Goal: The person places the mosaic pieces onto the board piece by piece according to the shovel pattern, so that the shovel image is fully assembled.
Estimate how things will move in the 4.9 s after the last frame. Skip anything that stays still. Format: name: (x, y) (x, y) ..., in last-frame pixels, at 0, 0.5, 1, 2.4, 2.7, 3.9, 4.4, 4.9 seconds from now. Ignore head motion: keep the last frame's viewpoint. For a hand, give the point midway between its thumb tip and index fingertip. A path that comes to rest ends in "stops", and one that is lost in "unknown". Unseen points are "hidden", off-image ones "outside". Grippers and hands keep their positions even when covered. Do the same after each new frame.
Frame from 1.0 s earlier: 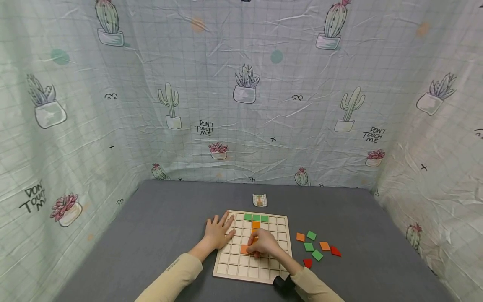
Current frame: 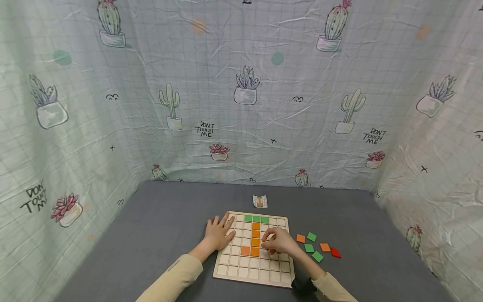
right hand: (261, 246) (282, 244) (295, 241) (300, 239) (301, 239) (304, 240) (301, 239) (293, 245)

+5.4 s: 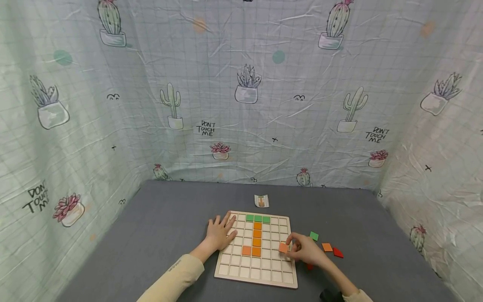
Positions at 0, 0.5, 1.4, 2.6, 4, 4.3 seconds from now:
orange square tile: (284, 247) (272, 256) (257, 266) stops
right hand: (285, 252) (273, 261) (259, 270) (258, 266) (264, 262) (273, 258)

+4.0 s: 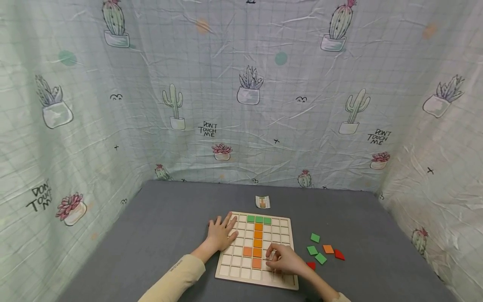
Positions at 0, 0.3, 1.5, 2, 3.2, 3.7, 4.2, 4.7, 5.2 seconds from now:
orange square tile: (328, 249) (328, 249) hidden (328, 249) (328, 242) stops
right hand: (265, 263) (274, 259) (317, 248) (329, 246) (331, 246) (331, 241) stops

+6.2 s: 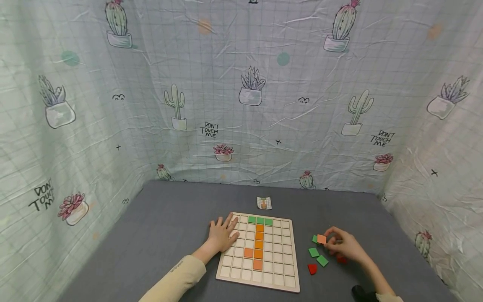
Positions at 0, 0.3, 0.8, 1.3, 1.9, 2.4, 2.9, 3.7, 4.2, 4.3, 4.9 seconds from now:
orange square tile: (321, 239) (313, 242) (301, 245) (291, 251) (279, 255) (274, 257) (270, 257) stops
right hand: (323, 242) (315, 245) (302, 250) (292, 255) (280, 259) (274, 261) (271, 261) stops

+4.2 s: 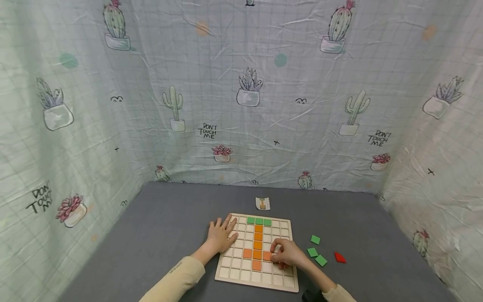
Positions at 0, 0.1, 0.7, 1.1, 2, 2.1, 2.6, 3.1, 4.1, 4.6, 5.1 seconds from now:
right hand: (269, 258) (269, 258) (268, 257) (274, 254) (305, 247) (308, 246) (313, 244) stops

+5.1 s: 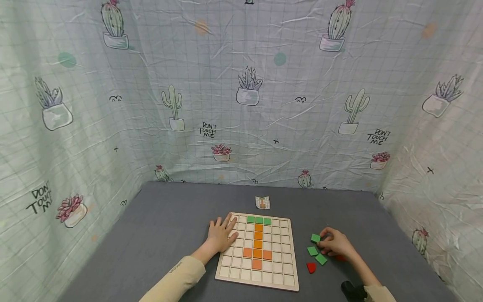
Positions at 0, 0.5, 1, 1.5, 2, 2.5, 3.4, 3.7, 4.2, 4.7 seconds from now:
green square tile: (315, 238) (309, 239) (296, 248) (283, 256) (268, 260) (258, 262) (249, 262) stops
right hand: (317, 243) (310, 244) (297, 252) (284, 260) (269, 265) (259, 267) (251, 266) stops

